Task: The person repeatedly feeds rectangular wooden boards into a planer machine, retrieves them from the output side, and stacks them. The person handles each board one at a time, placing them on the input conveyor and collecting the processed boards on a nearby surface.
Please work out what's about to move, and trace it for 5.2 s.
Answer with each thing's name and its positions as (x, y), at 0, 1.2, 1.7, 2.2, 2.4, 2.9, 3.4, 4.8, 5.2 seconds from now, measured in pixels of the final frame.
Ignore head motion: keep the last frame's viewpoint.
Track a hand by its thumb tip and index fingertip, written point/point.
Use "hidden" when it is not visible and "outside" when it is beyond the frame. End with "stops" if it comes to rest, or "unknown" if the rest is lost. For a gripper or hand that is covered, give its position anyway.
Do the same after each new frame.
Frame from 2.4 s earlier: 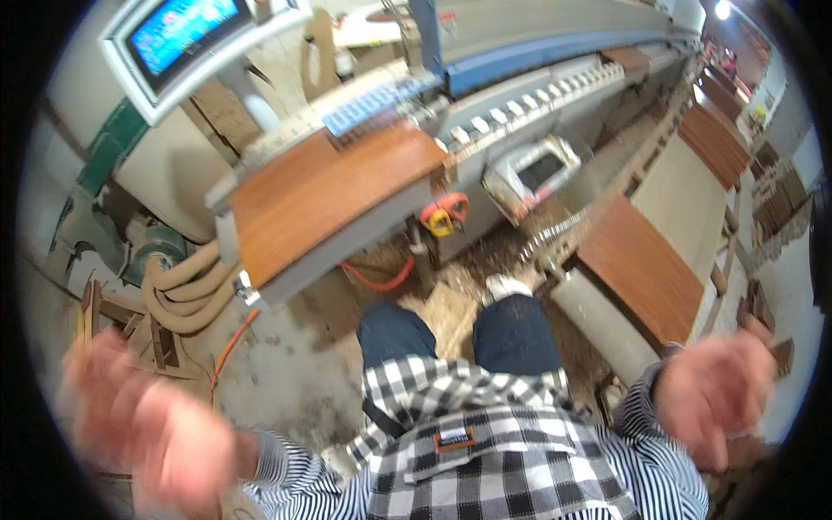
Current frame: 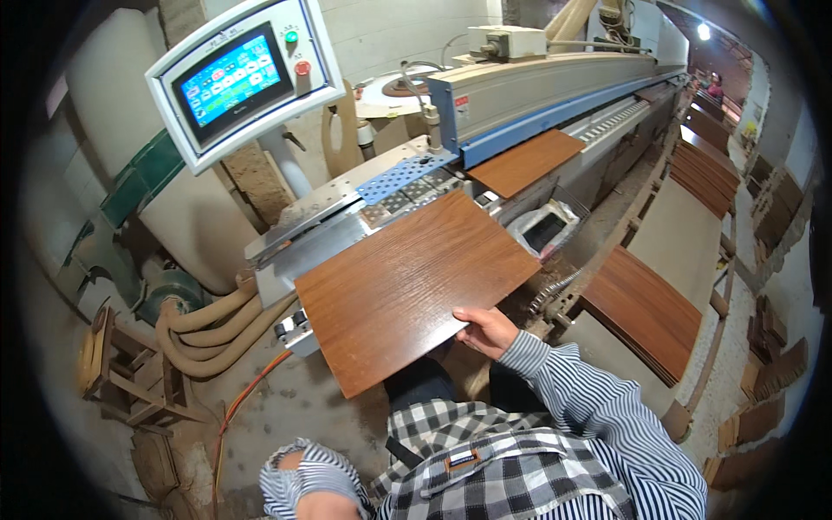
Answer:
brown wooden board: (413, 289) hidden (381, 247) (386, 247) (385, 249) (396, 235) (588, 130) stops
brown wooden board: (642, 309) (642, 309) (642, 309) (642, 309) (642, 309) (642, 309) (642, 309) (623, 311) (470, 273)

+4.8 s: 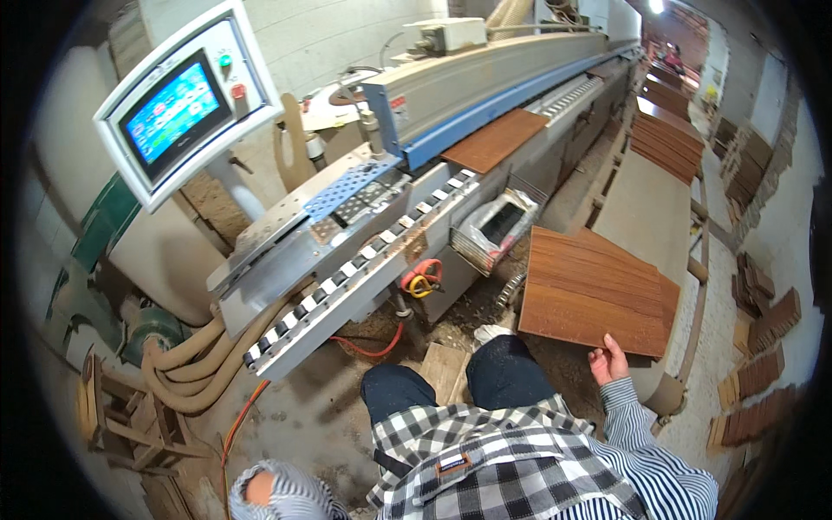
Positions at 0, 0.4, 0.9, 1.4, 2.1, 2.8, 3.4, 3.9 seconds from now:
brown wooden board: (594, 292) (421, 281) (302, 276) (309, 268) (328, 266) (371, 234) (524, 136) (524, 136)
brown wooden board: (650, 273) (650, 273) (650, 273) (650, 273) (650, 273) (650, 273) (654, 279) (665, 291)
left hand: outside (378, 394)/(334, 358) (295, 345)/(268, 331) (291, 340)/(259, 324) (277, 348)/(258, 332) (308, 322)/(283, 303) (325, 304)/(308, 282) (326, 305)/(309, 285)
right hand: (607, 337)/(606, 335) (467, 314)/(462, 312) (428, 324)/(415, 314) (498, 384)/(497, 362) (497, 385)/(496, 363) (496, 385)/(495, 363) (548, 302)/(546, 278) (578, 349)/(572, 352)

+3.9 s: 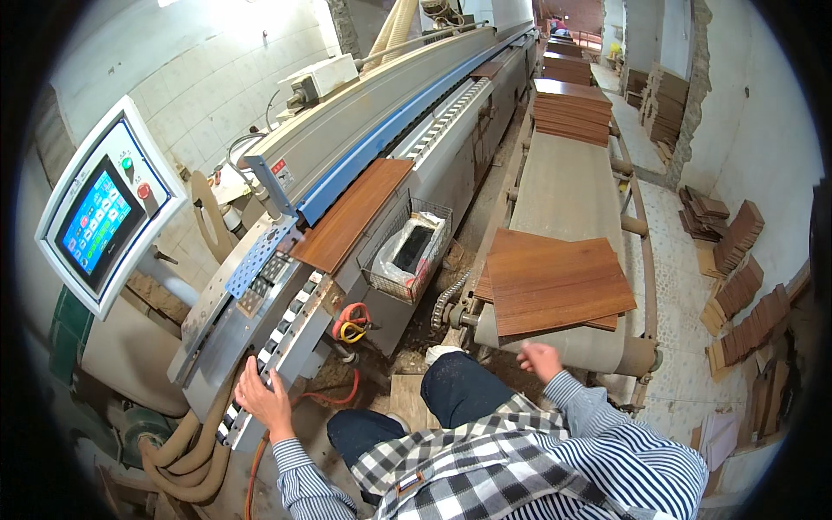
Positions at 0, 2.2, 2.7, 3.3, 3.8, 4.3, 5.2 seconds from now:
brown wooden board: (559, 285) (228, 360) (231, 361) (235, 356) (244, 344) (276, 300) (335, 218)
brown wooden board: (514, 242) (514, 242) (514, 242) (514, 242) (514, 242) (514, 242) (557, 278)
left hand: (270, 374)/(250, 361) (253, 410)/(226, 403) (253, 411)/(226, 403) (255, 410)/(227, 401) (247, 417)/(223, 406) (277, 368)/(246, 356) (275, 369)/(252, 359)

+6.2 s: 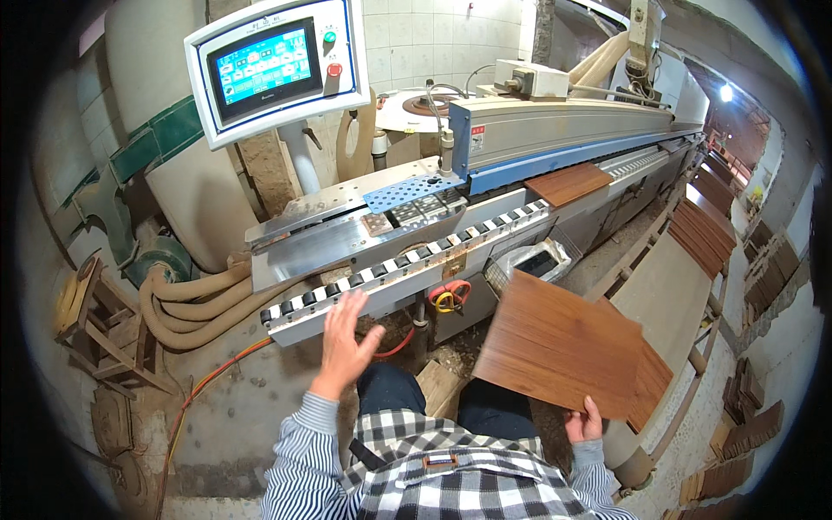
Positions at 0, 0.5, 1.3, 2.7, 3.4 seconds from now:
brown wooden board: (562, 346) (388, 284) (356, 257) (403, 244) (478, 219)
left hand: (382, 332)/(363, 296) (345, 359)/(318, 328) (314, 313)/(282, 286) (349, 297)/(329, 272) (368, 293)/(359, 266)
right hand: (586, 399)/(585, 391) (453, 314)/(442, 308) (492, 413)/(494, 397) (493, 412)/(494, 397) (560, 365)/(558, 346)

